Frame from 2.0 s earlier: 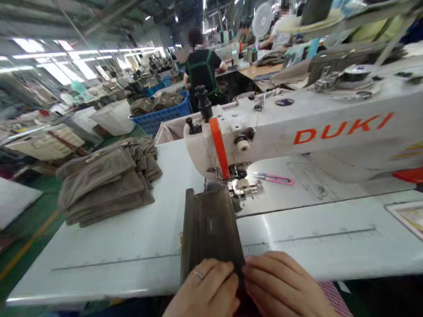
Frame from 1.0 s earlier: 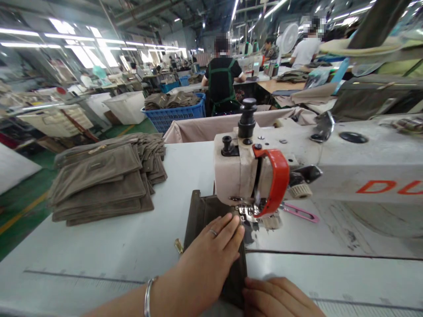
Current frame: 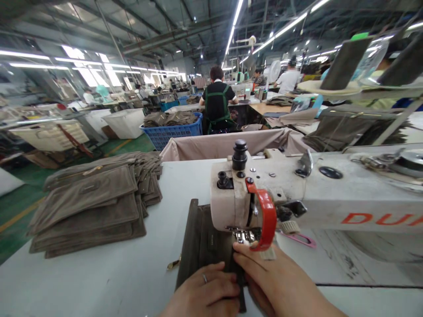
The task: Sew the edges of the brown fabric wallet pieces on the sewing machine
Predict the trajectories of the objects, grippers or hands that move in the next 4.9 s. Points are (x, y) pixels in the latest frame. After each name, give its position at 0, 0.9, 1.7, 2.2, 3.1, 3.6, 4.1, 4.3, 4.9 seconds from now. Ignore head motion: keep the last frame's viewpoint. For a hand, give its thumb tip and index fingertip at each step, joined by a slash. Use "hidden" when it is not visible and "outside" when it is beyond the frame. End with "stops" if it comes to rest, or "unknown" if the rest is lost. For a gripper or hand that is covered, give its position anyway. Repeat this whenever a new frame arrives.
brown fabric wallet piece: (210, 251) (212, 230) (208, 206) (194, 273) (195, 274) (196, 242) (199, 222) (198, 232) (198, 221)
right hand: (256, 271)/(234, 258) (257, 274)/(236, 257) (253, 265)/(237, 254) (255, 270)/(236, 259) (255, 277)/(236, 271) (257, 266)/(238, 255) (256, 249)/(261, 260) (251, 261)/(245, 261) (250, 249)/(240, 248)

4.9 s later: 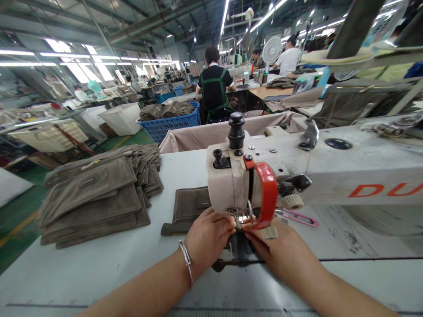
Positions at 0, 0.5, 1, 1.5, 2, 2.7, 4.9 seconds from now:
brown fabric wallet piece: (200, 209) (200, 209) (201, 208) (200, 209) (199, 268) outside hidden
brown fabric wallet piece: (89, 181) (89, 181) (89, 181) (89, 181) (89, 181) (89, 181) (57, 156)
left hand: (235, 225)/(239, 227) (234, 224)/(239, 225) (233, 222)/(238, 225) (234, 227)/(238, 227) (217, 316)/outside (174, 282)/(176, 286) (19, 176)/(40, 174)
right hand: (253, 233)/(243, 232) (253, 230)/(243, 228) (252, 230)/(242, 226) (252, 233)/(243, 231) (240, 286)/(226, 268) outside unknown

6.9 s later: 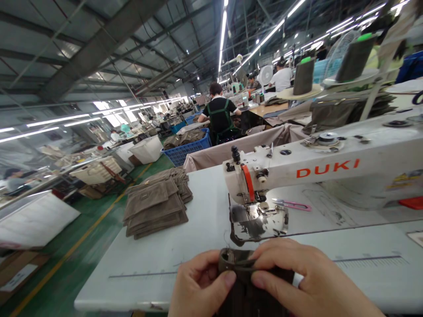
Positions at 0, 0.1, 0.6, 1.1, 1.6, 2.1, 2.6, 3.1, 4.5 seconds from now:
brown fabric wallet piece: (246, 284) (246, 284) (221, 287) (224, 225) (225, 224) (225, 228) (226, 227) (226, 227) (226, 216)
left hand: (237, 273)/(233, 259) (236, 274)/(232, 261) (238, 276)/(238, 270) (241, 198)/(239, 194) (243, 223)/(251, 214) (244, 225)/(253, 215) (245, 229)/(252, 216) (244, 241)/(256, 227) (250, 234)/(257, 232)

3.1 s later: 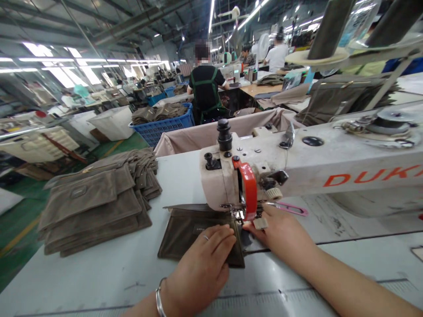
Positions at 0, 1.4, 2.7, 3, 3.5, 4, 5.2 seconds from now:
brown fabric wallet piece: (202, 236) (203, 223) (198, 199) (216, 268) (210, 269) (208, 273) (214, 280)
left hand: (225, 257)/(240, 238) (233, 248)/(241, 243) (227, 216)/(234, 215) (233, 240)/(242, 236) (196, 249)/(185, 238) (192, 273)/(186, 237) outside
right hand: (253, 226)/(252, 224) (257, 252)/(242, 251) (250, 241)/(237, 233) (253, 245)/(234, 233) (254, 249)/(245, 252) (231, 293)/(230, 287) outside

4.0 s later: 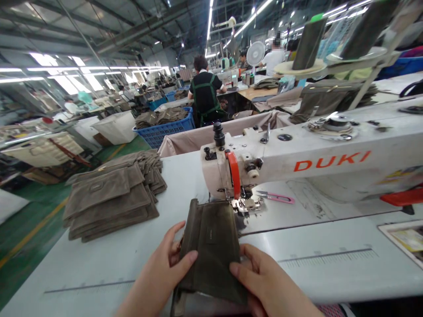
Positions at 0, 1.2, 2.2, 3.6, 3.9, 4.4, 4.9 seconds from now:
brown fabric wallet piece: (208, 249) (214, 255) (214, 255) (213, 228) (212, 218) (211, 206) (211, 207)
left hand: (195, 249)/(189, 223) (235, 300)/(246, 293) (236, 299)/(247, 295) (235, 270)/(245, 272) (230, 250)/(241, 250) (228, 228)/(235, 228) (221, 224)/(232, 222)
right hand: (227, 260)/(227, 261) (253, 314)/(245, 312) (259, 312)/(249, 314) (252, 260)/(240, 269) (244, 245)/(237, 252) (245, 232)/(238, 236) (245, 235)/(239, 237)

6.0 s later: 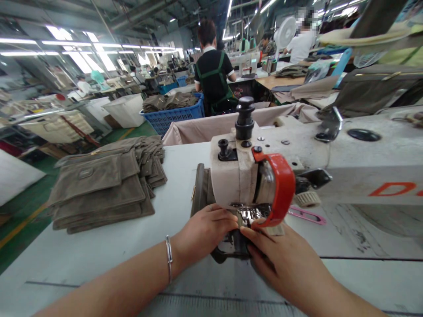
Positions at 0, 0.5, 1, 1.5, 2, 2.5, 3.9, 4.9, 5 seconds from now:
brown fabric wallet piece: (210, 198) (210, 187) (202, 247) (202, 252) (204, 251) (204, 230) (204, 212) stops
left hand: (233, 226)/(240, 229) (233, 211)/(240, 210) (226, 237)/(238, 233) (226, 245)/(239, 227) (247, 282)/(252, 255) (246, 261)/(249, 246) (239, 242)/(246, 239) (242, 240)/(246, 232) (242, 236)/(246, 232)
right hand: (256, 245)/(242, 231) (253, 240)/(242, 226) (260, 245)/(240, 232) (252, 246)/(240, 237) (268, 257)/(243, 249) (270, 251)/(241, 237) (253, 240)/(249, 243) (255, 238)/(240, 226) (255, 237)/(240, 225)

